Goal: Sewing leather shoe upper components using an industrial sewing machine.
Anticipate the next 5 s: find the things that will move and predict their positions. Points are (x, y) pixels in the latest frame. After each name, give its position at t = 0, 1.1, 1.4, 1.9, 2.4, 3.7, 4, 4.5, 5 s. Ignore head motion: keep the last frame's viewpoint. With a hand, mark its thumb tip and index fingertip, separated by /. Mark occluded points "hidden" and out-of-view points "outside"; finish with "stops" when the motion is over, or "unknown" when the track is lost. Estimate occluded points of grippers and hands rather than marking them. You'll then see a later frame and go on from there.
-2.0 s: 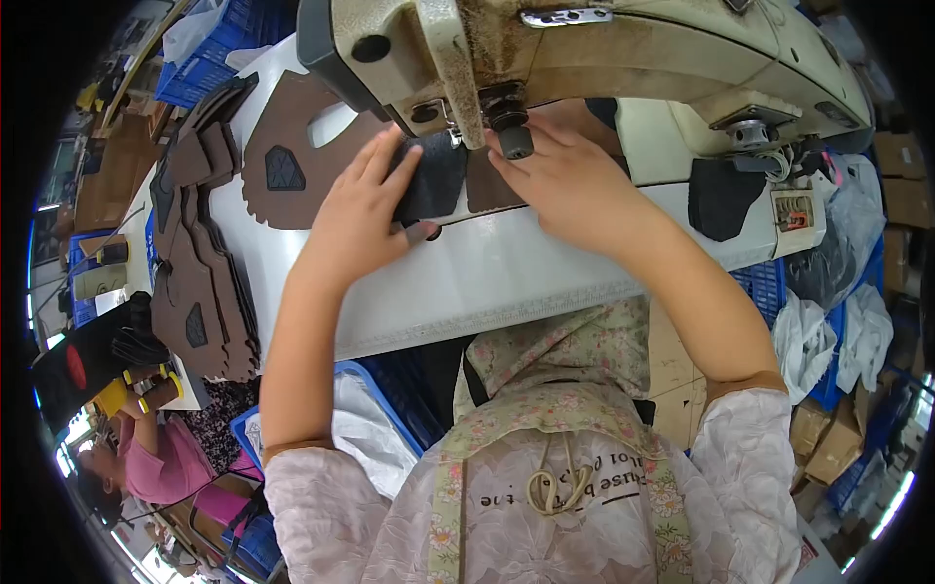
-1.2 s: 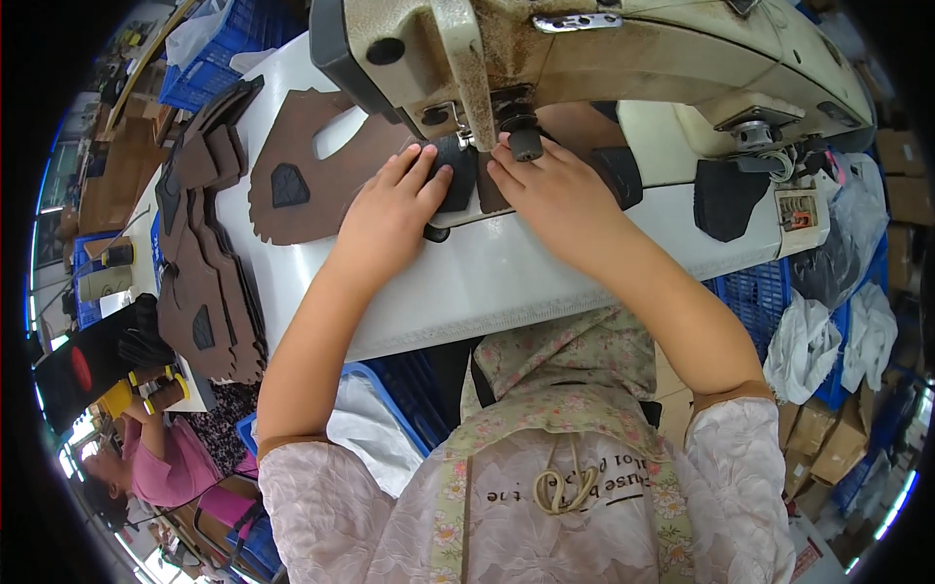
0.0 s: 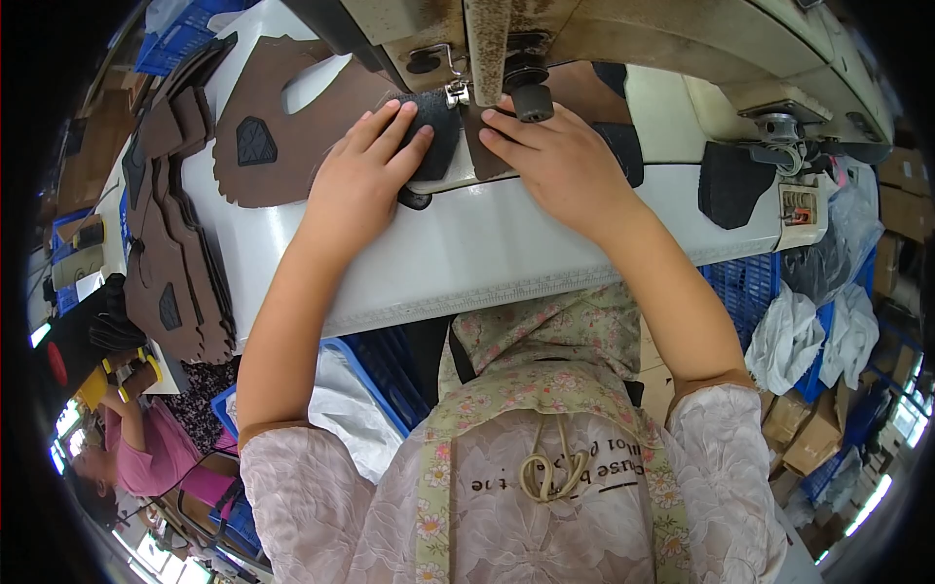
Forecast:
brown leather shoe upper with black patches: (427, 128) (428, 122) (428, 115) (427, 107) (420, 102) (391, 82) (376, 79) stops
left hand: (385, 165)/(424, 126) (392, 169)/(429, 134) (392, 165)/(433, 126) (391, 180)/(429, 142) (396, 174)/(433, 136) (431, 135)/(443, 117) (422, 127)/(440, 107) (407, 127)/(440, 101) (423, 118)/(437, 105)
right hand: (520, 157)/(490, 133) (519, 163)/(495, 141) (521, 158)/(494, 138) (519, 156)/(497, 139) (514, 140)/(497, 125) (488, 112)/(498, 99) (484, 105)/(493, 89) (507, 97)/(499, 91) (509, 102)/(502, 97)

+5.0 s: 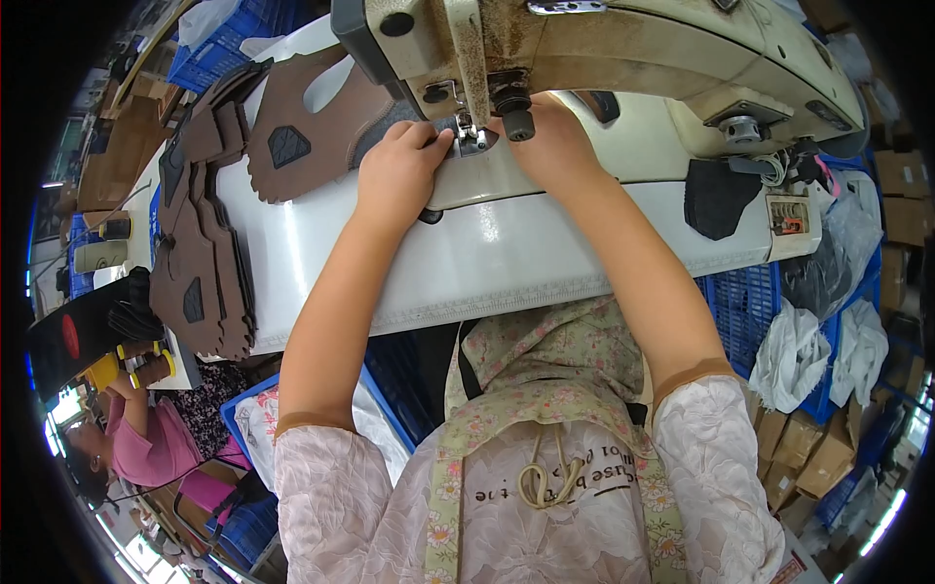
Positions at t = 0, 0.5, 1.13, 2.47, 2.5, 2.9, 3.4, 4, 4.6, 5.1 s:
brown leather shoe upper with black patches: (394, 109) (391, 110) (390, 108) (365, 110) (365, 109) (362, 111) (360, 112) (323, 131) (316, 132) (345, 120)
orange thread snips: (792, 218) (792, 218) (792, 218) (792, 218) (792, 218) (792, 218) (792, 218) (792, 218) (809, 231) (482, 194)
left hand: (437, 147)/(449, 135) (436, 147)/(450, 135) (439, 145)/(449, 136) (424, 147)/(443, 136) (425, 147)/(444, 136) (424, 147)/(444, 135) (423, 144)/(441, 134) (394, 153)/(420, 127) (403, 150)/(425, 119) (434, 146)/(425, 127)
right hand: (511, 133)/(505, 129) (513, 133)/(504, 131) (511, 133)/(508, 133) (832, 141)/(830, 139) (823, 149)/(821, 146) (844, 135)/(841, 135) (841, 141)/(829, 139) (812, 182)/(808, 172) (812, 221)/(812, 213) (427, 230)/(437, 137)

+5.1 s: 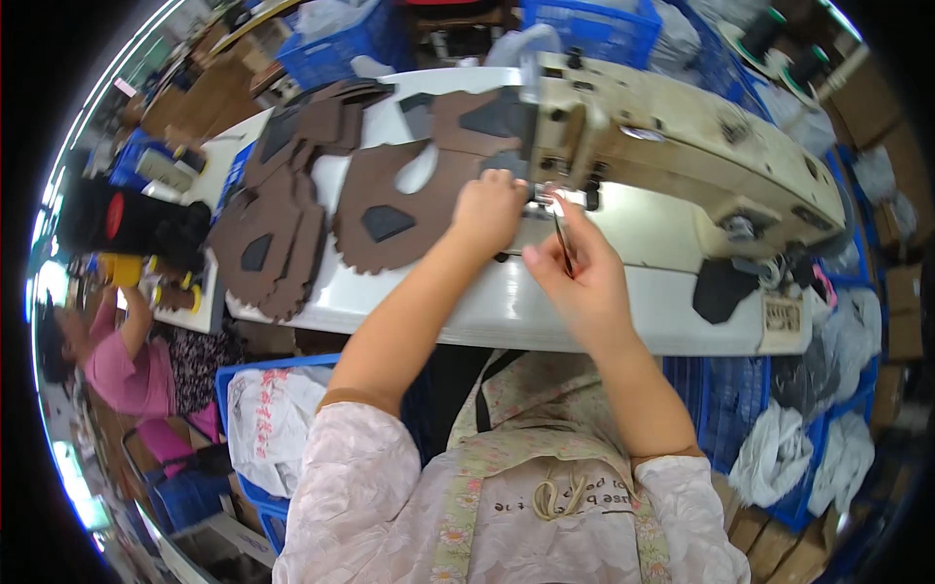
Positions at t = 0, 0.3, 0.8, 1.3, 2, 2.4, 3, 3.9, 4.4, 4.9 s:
brown leather shoe upper with black patches: (453, 164) (478, 164) (487, 147) (484, 147) (423, 167) (426, 156) (429, 147) (403, 157) (388, 182) (368, 193)
orange thread snips: (564, 245) (541, 200) (574, 217) (590, 211) (539, 304) (514, 243) (505, 182) (747, 307) (775, 329) (785, 325)
left hand: (516, 210)/(512, 193) (542, 207)/(540, 192) (556, 200)/(552, 184) (557, 193)/(554, 183) (485, 194)/(486, 172) (483, 173)/(478, 150) (479, 176)/(478, 152) (448, 174)/(449, 155) (447, 176)/(449, 159) (429, 185)/(434, 166)
right hand: (525, 256)/(544, 198) (528, 173)/(619, 138) (578, 200)/(571, 187) (594, 191)/(590, 173) (526, 328)/(536, 244) (516, 211)/(502, 215) (514, 156)/(500, 162) (730, 308)/(732, 297) (779, 327)/(777, 315) (781, 259)/(799, 266)

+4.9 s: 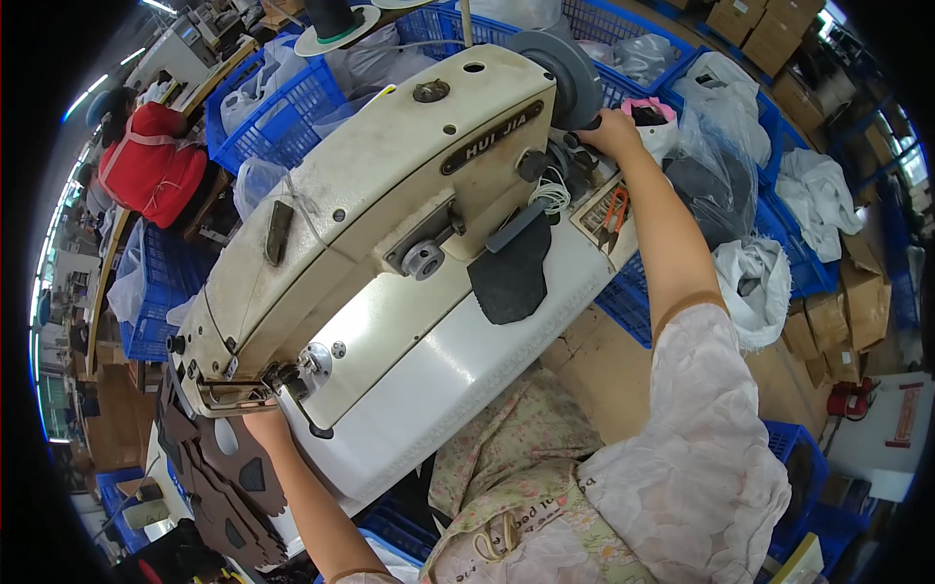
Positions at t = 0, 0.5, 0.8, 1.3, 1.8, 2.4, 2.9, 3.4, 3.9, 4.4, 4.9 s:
brown leather shoe upper with black patches: (241, 445) (240, 442) (154, 349) (160, 539) outside (428, 482) (435, 439) (435, 462) stops
pointed black leather patch: (587, 123) (618, 97) (684, 105) (170, 508) (305, 528) (445, 413) (431, 332) (351, 384) stops
left hand: (264, 401)/(256, 383) (264, 390)/(256, 379) (166, 404)/(167, 396) (210, 547)/(191, 538) (418, 581)/(358, 559) (354, 469)/(304, 449) (357, 412)/(329, 395) (357, 406)/(333, 382) (356, 408)/(331, 382) unknown
right hand: (569, 139)/(596, 121) (598, 109)/(633, 97) (676, 118)/(692, 100) (223, 532)/(196, 513) (342, 528)/(374, 510) (446, 404)/(487, 392) (453, 351)/(464, 340) (372, 400)/(371, 385) (384, 398)/(364, 375) stops

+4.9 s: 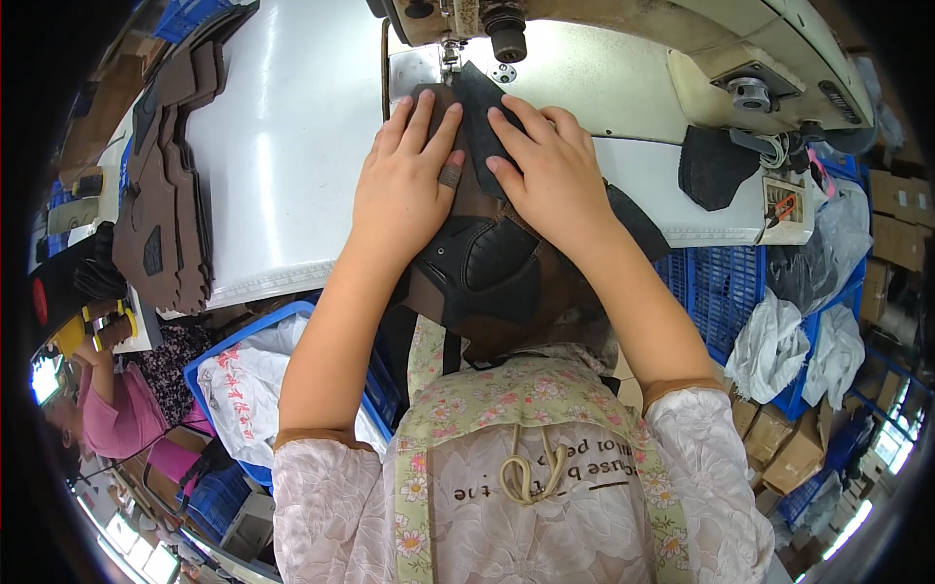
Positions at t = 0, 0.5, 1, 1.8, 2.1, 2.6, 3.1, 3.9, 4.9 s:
brown leather shoe upper with black patches: (504, 277) (500, 271) (492, 258) (483, 249) (490, 249) (489, 252) (492, 249) (493, 248) (489, 230)
pointed black leather patch: (479, 114) (483, 110) (480, 101) (478, 101) (481, 95) (483, 100) (489, 99) (494, 101) (488, 82)
left hand: (452, 154)/(458, 107) (450, 153)/(461, 105) (448, 131)/(459, 88) (446, 136)/(457, 89) (447, 134)/(458, 88) (448, 135)/(460, 90) (448, 134)/(439, 89) (440, 150)/(425, 101) (433, 116)/(424, 71)
right hand: (498, 162)/(497, 118) (497, 166)/(498, 121) (490, 147)/(493, 105) (491, 151)/(493, 106) (492, 150)/(495, 104) (491, 148)/(493, 106) (492, 173)/(493, 144) (488, 182)/(492, 149) (480, 150)/(478, 121)

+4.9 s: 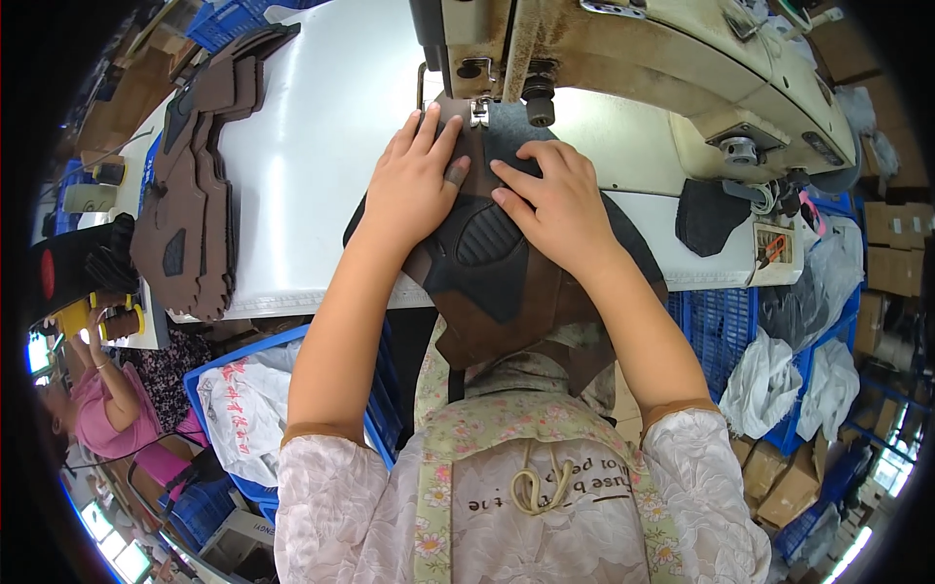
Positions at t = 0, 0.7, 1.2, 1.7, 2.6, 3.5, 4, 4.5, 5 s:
brown leather shoe upper with black patches: (504, 270) (503, 247) (502, 233) (503, 218) (482, 215) (436, 198) (440, 206) (449, 206) (425, 216)
pointed black leather patch: (511, 134) (511, 124) (507, 118) (509, 118) (512, 118) (552, 113) (533, 111) (534, 112) (546, 112)
left hand: (458, 161)/(453, 118) (455, 135)/(454, 103) (458, 126)/(451, 100) (451, 115)/(450, 86) (397, 173)/(378, 144) (379, 105)/(394, 80) (363, 154)/(347, 128) (353, 339)/(395, 317) (312, 375)/(285, 327)
right hand: (501, 197)/(500, 169) (496, 173)/(496, 153) (503, 163)/(506, 145) unknown

